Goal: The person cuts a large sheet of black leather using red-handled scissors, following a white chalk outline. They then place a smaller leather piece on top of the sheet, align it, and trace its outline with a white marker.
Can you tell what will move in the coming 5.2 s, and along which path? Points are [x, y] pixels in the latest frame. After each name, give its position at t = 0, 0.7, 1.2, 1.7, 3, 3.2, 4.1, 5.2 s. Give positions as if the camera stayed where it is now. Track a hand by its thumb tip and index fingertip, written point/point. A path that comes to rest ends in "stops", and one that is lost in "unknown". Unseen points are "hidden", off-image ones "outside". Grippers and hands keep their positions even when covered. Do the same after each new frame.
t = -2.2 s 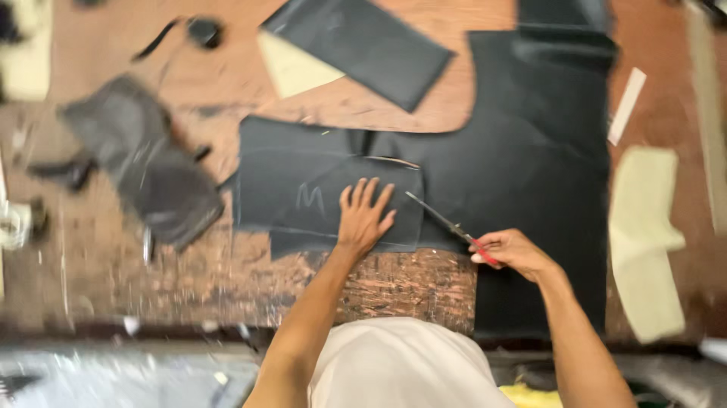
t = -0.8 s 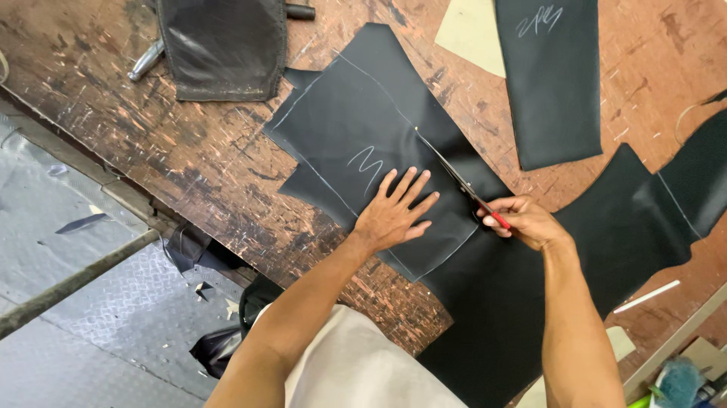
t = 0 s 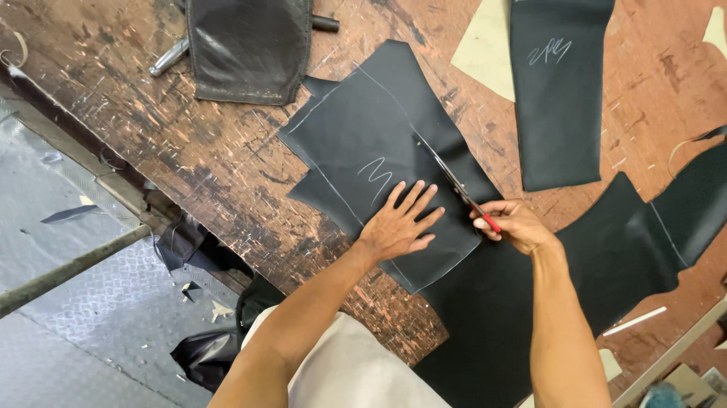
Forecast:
red-handled scissors: [463, 195] [457, 180] [451, 170] [443, 154] [430, 117] [429, 116] [485, 268] [408, 333]
left hand: [433, 240]/[443, 207] [434, 240]/[443, 207] [434, 240]/[443, 208] [434, 240]/[443, 209] [435, 243]/[444, 210] [435, 243]/[443, 211] [423, 241]/[434, 210] [371, 281]/[370, 281]
right hand: [480, 222]/[474, 216] [473, 210]/[468, 204] [464, 200]/[461, 194] [457, 182]/[453, 178] [451, 141]/[448, 136] [451, 142]/[445, 137] [477, 305]/[468, 293] [420, 367]/[414, 358]

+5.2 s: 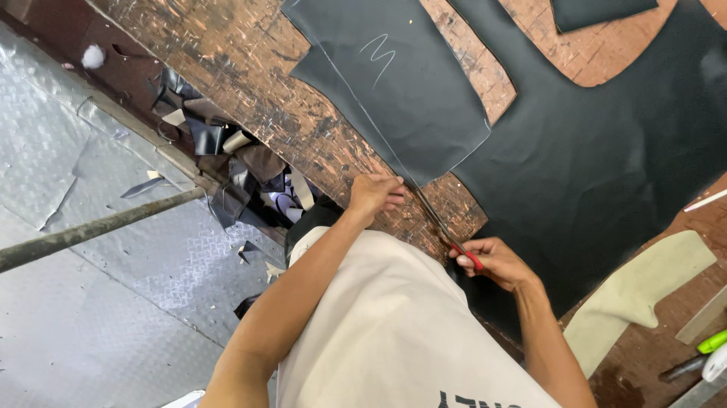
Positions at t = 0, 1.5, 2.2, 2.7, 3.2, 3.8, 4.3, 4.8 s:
red-handled scissors: [443, 229] [436, 224] [433, 220] [429, 209] [422, 198] [414, 180] [406, 169] [398, 158]
left hand: [400, 179]/[400, 183] [397, 180]/[399, 181] [399, 181]/[401, 180] [400, 182]/[403, 182] [401, 184]/[403, 182] [402, 187]/[404, 187] [404, 191]/[406, 191] [405, 196]/[405, 196]
right hand: [459, 260]/[453, 255] [444, 252]/[442, 246] [444, 248]/[442, 244] [440, 240]/[438, 234] [435, 229]/[433, 225] [424, 209]/[424, 207] [416, 200]/[416, 197] [407, 185]/[408, 183]

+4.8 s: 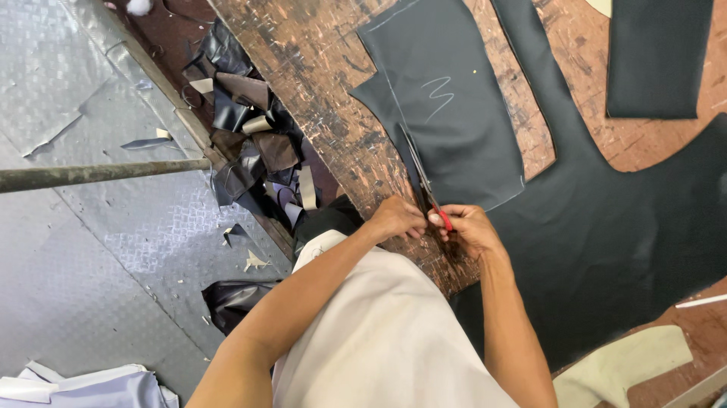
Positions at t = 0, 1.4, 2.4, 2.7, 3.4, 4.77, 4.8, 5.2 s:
red-handled scissors: [428, 187] [409, 146] [407, 138] [403, 128] [392, 109] stops
long tapered black leather offcut: [383, 113] [381, 117] [376, 113] [366, 111] [364, 110] [333, 140] [335, 139] [334, 118]
left hand: [423, 225]/[422, 225] [424, 229]/[422, 230] [396, 224]/[395, 229] [374, 225]/[376, 226] [375, 228]/[375, 229] [261, 194]/[253, 185] [261, 191]/[254, 181] [339, 79]/[337, 79]
right hand: [431, 215]/[431, 214] [414, 168]/[414, 171] [412, 162]/[413, 164] [410, 153]/[411, 158] [400, 130]/[398, 134] [392, 129]/[393, 132] stops

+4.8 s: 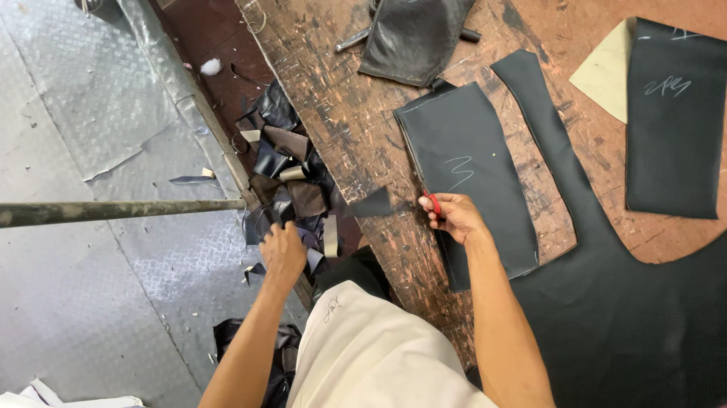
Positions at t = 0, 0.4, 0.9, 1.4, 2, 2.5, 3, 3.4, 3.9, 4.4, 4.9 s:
red-handled scissors: [421, 179] [421, 181] [421, 181] [420, 184] [421, 176] [421, 191] [448, 245] [408, 266] [349, 232] [346, 203] [353, 203]
black leather panel marked M: [469, 179] [469, 179] [469, 179] [469, 179] [469, 179] [469, 179] [477, 216] [475, 226] [478, 237] stops
long tapered black leather offcut: [370, 204] [374, 189] [374, 189] [374, 189] [374, 189] [374, 189] [374, 189] [374, 189] hidden hidden hidden
left hand: [296, 240]/[290, 231] [379, 153]/[377, 151] [389, 133]/[390, 135] [389, 137]/[390, 139] [390, 137]/[391, 139] [376, 125]/[379, 123] [405, 147]/[400, 140] [392, 164]/[390, 163] [386, 172]/[387, 174] stops
right hand: [422, 199]/[422, 201] [423, 200]/[424, 204] [426, 198]/[425, 204] [424, 200]/[423, 204] [424, 193]/[423, 196] [424, 209]/[423, 209] [453, 275]/[451, 269] [401, 296]/[403, 291] [328, 243]/[329, 244] [325, 205]/[329, 205] [329, 208]/[332, 207]

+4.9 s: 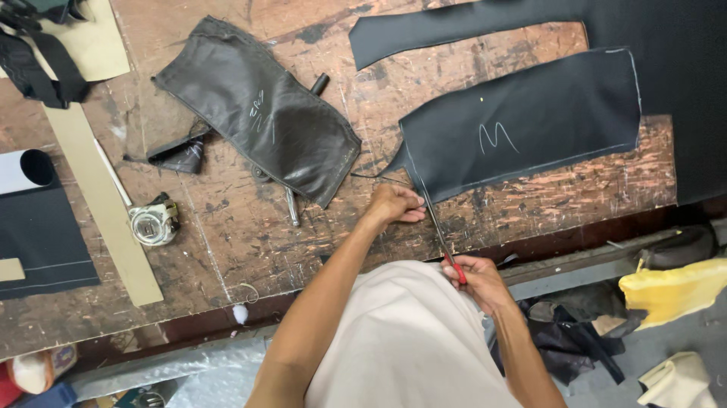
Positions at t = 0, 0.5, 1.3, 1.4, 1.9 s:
red-handled scissors: [444, 243] [441, 232] [431, 210] [430, 209] [424, 197]
right hand: [445, 270]/[443, 264] [445, 257]/[442, 252] [436, 239]/[432, 235] [434, 236]/[431, 232] [428, 225]/[425, 223]

